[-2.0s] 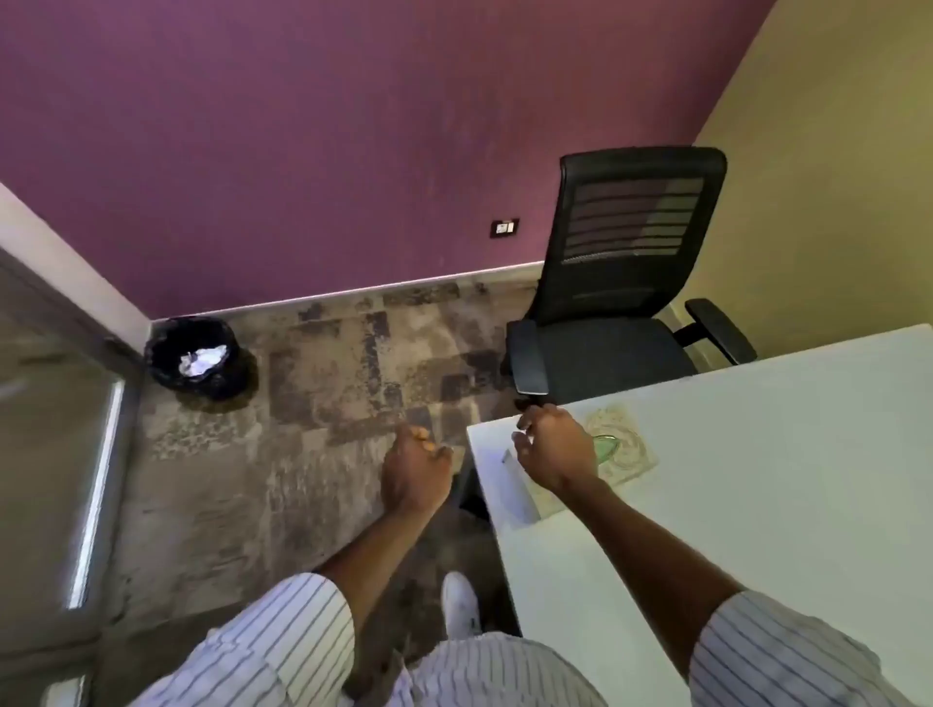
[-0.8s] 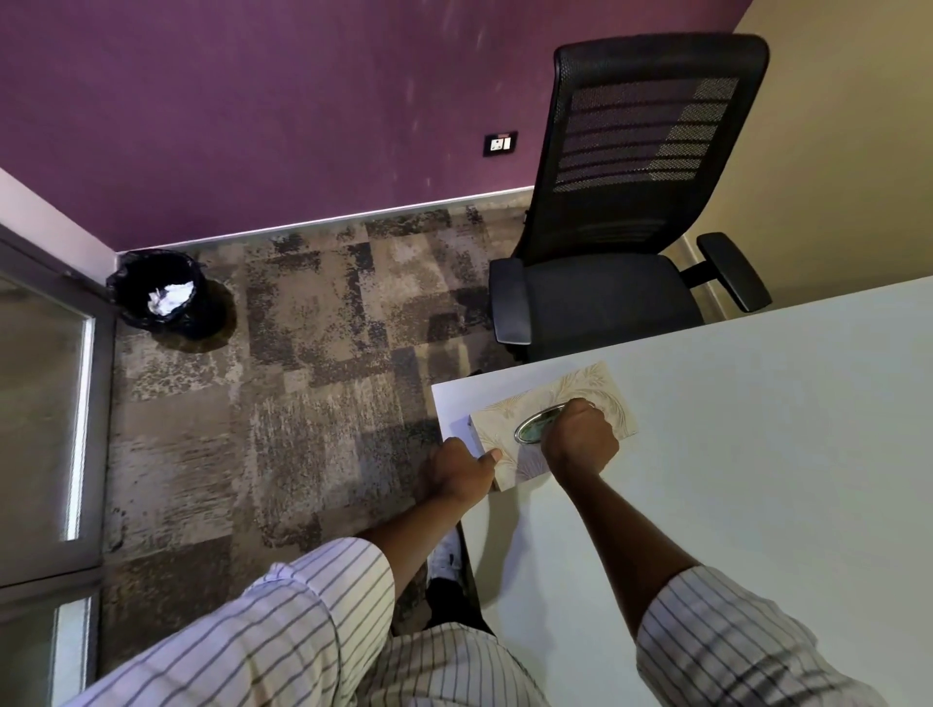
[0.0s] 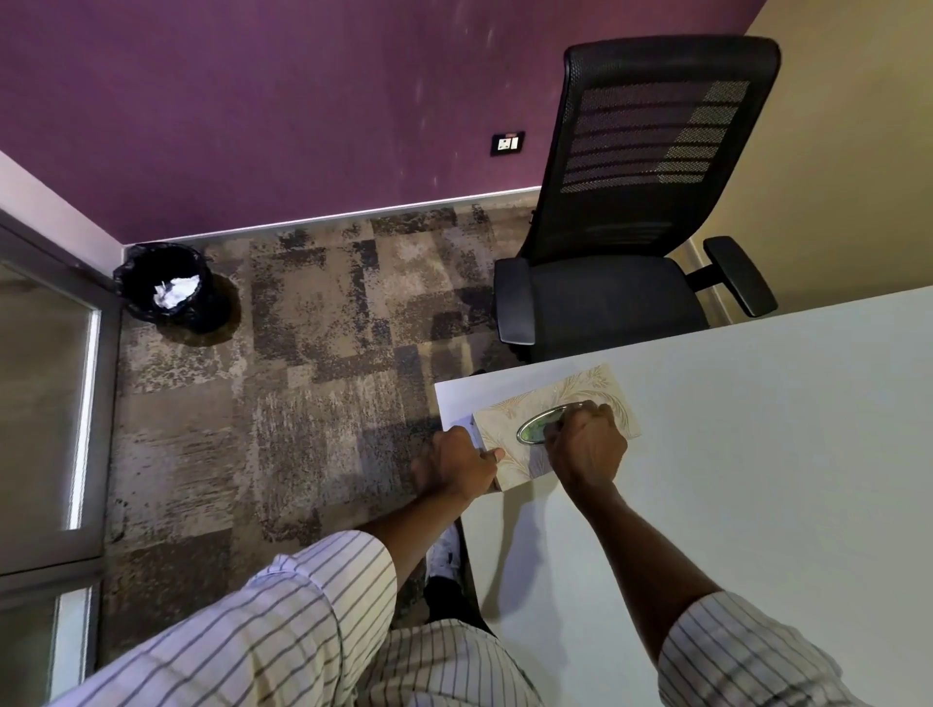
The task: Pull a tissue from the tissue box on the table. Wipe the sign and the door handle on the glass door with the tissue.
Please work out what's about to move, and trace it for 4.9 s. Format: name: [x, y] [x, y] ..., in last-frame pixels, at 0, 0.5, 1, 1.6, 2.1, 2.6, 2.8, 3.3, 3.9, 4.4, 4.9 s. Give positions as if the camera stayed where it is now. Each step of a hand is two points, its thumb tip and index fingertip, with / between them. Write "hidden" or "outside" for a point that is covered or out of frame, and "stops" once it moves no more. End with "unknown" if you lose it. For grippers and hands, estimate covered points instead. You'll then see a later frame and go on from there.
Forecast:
white tissue: hidden hidden [527, 427] [354, 435] [12, 556] outside outside outside outside outside outside
left hand: [503, 449]/[466, 454] [504, 450]/[467, 449] [501, 450]/[478, 448] [347, 435]/[355, 427] [20, 563]/[6, 552] outside outside outside unknown
right hand: [559, 434]/[569, 432] [560, 433]/[560, 444] [565, 411]/[562, 424] [396, 423]/[396, 430] [39, 560]/[80, 543] outside outside outside outside outside outside

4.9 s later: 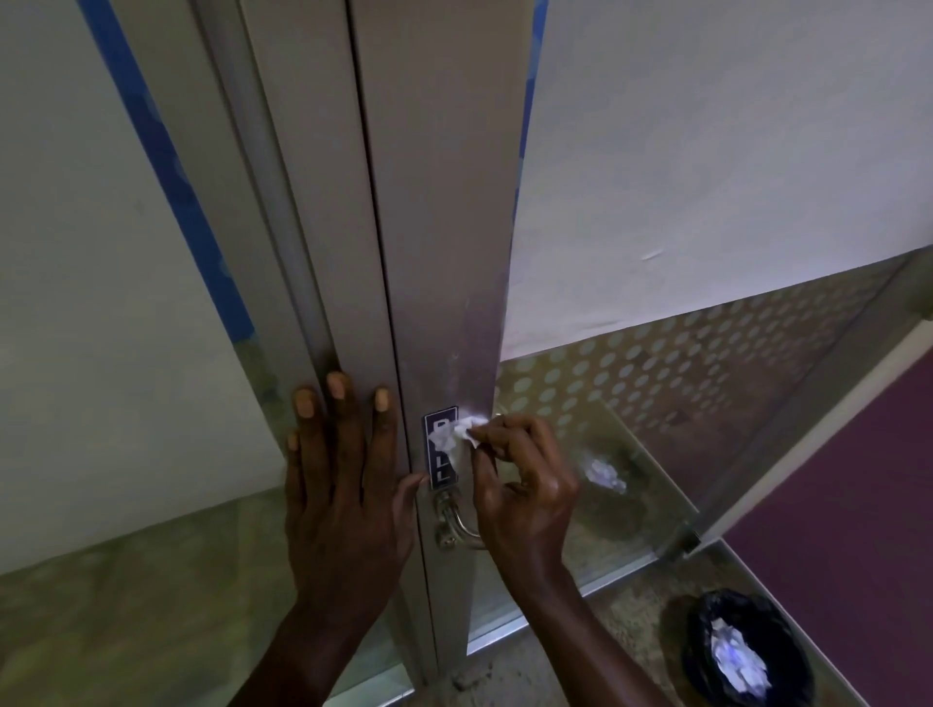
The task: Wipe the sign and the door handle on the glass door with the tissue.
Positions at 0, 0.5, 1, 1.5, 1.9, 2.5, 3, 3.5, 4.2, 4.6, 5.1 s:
white tissue: [456, 434] [451, 461] [457, 467] [451, 468] [451, 467] [454, 450] [454, 436] [456, 430] [459, 427] [468, 405] [467, 400]
right hand: [488, 442]/[484, 433] [479, 458]/[476, 454] [482, 466]/[480, 461] [478, 465]/[477, 460] [477, 464]/[477, 461] [480, 449]/[478, 442] [490, 436]/[481, 428] [474, 422]/[482, 422] [477, 421]/[480, 425] [490, 403]/[492, 396] [488, 399]/[492, 397]

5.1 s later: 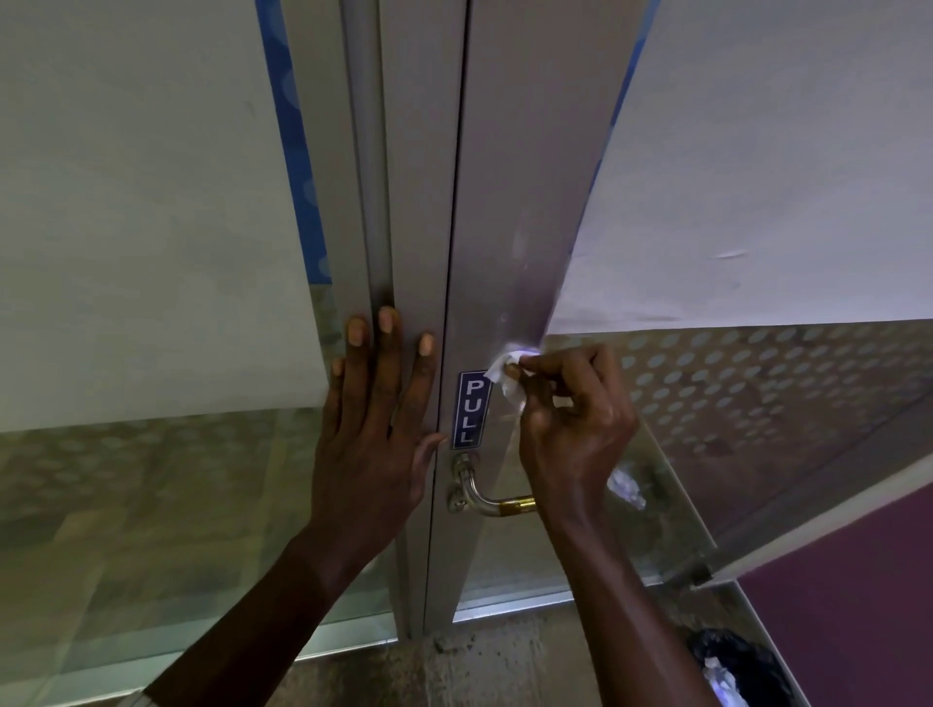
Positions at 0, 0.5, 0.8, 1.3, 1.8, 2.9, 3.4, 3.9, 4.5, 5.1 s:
white tissue: [506, 367] [507, 375] [492, 424] [493, 421] [494, 429] [501, 377] [515, 420] [555, 501] [494, 509] [514, 509]
right hand: [527, 372]/[531, 369] [525, 379]/[531, 370] [509, 424]/[512, 424] [511, 420]/[516, 420] [518, 434]/[520, 429] [523, 375]/[532, 377] [533, 420]/[541, 414] [589, 495]/[586, 492] [496, 517]/[470, 485] [513, 518]/[492, 491]

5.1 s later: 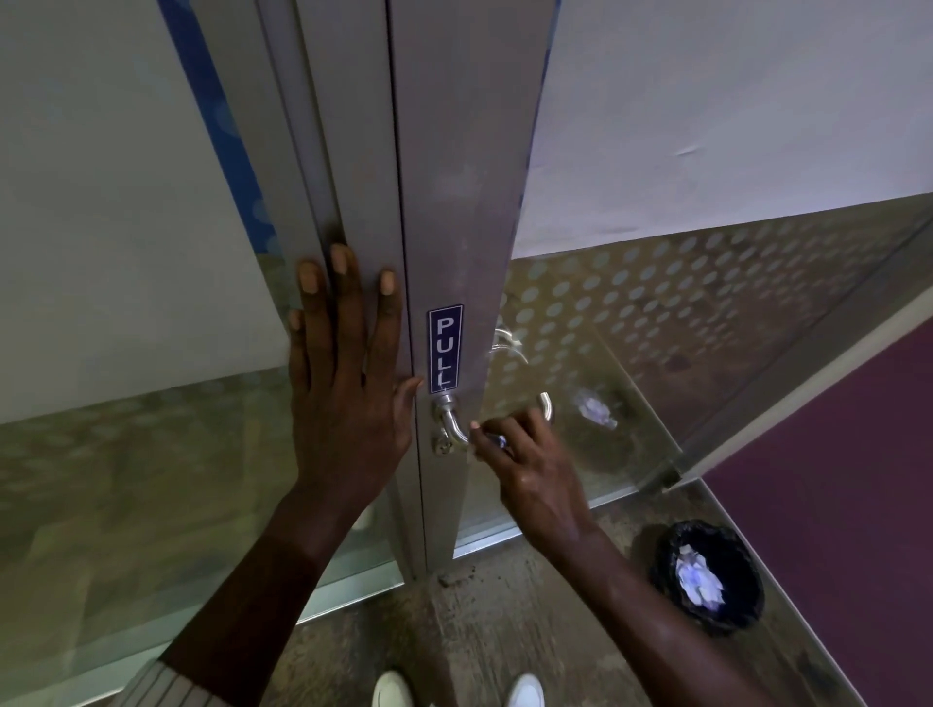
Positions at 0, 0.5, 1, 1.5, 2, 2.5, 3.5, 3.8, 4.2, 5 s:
white tissue: [499, 442] [516, 428] [544, 388] [511, 443] [535, 405] [537, 407] [540, 397] [540, 407] [502, 434] [516, 451]
right hand: [499, 449]/[476, 428] [542, 442]/[521, 420] [547, 385]/[535, 396] [526, 438]/[506, 424] [555, 395]/[529, 404] [545, 458]/[520, 418] [548, 421]/[542, 389] [553, 406]/[532, 396] [509, 447]/[498, 420] [511, 468]/[514, 451]

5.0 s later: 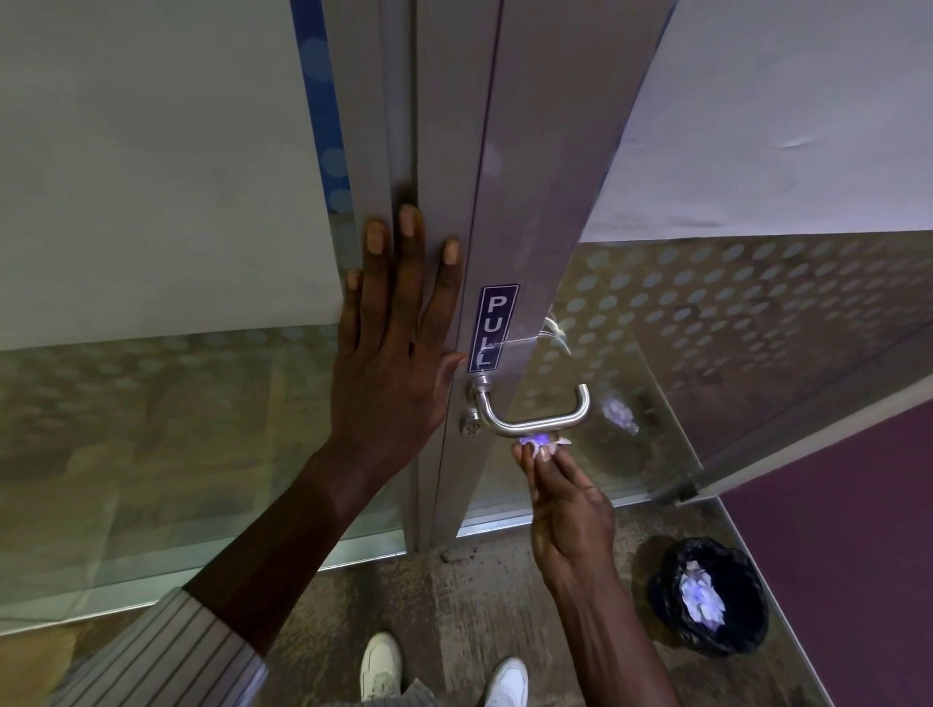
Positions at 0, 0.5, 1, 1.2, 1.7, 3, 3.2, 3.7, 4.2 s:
white tissue: [542, 442] [587, 404] [566, 406] [535, 419] [486, 413] [568, 411] [584, 393] [529, 420] [517, 446]
right hand: [536, 458]/[541, 441] [587, 429]/[597, 405] [603, 434]/[576, 401] [566, 453]/[540, 414] [525, 446]/[489, 413] [593, 449]/[575, 408] [594, 410]/[593, 385] [547, 426]/[528, 404] [509, 447]/[510, 440]

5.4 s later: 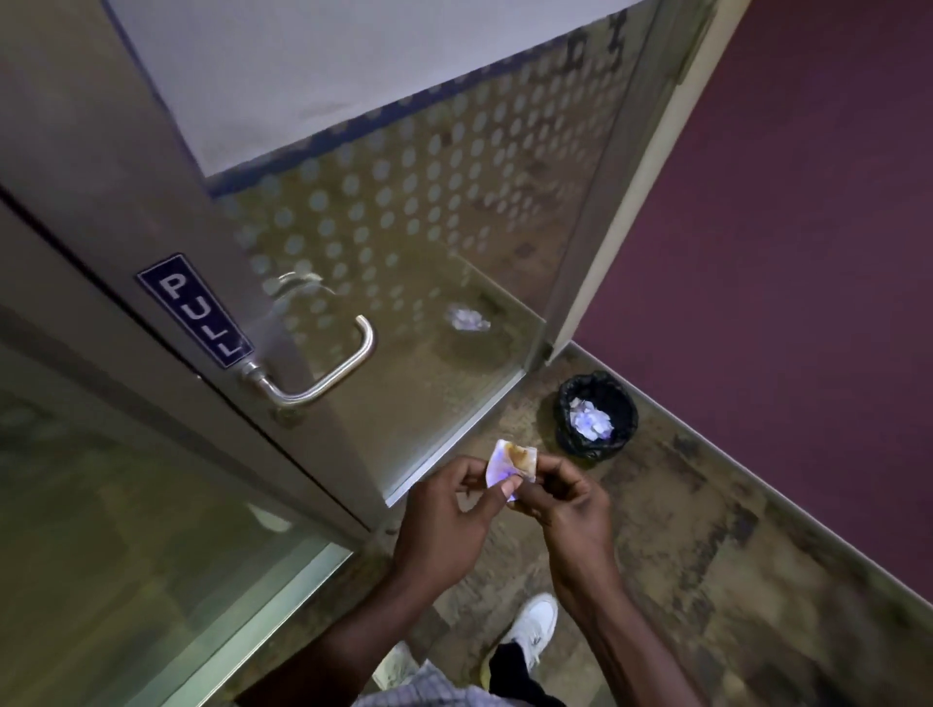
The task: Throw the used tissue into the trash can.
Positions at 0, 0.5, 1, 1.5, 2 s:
white tissue: [510, 465] [630, 465] [678, 442] [659, 401] [656, 374]
left hand: [513, 479]/[505, 480] [604, 447]/[624, 457] [668, 447]/[664, 430] [649, 398]/[645, 388] [598, 365]/[591, 368]
right hand: [511, 480]/[514, 460] [646, 475]/[637, 462] [684, 446]/[688, 428] [666, 406]/[668, 399] [666, 381]/[666, 377]

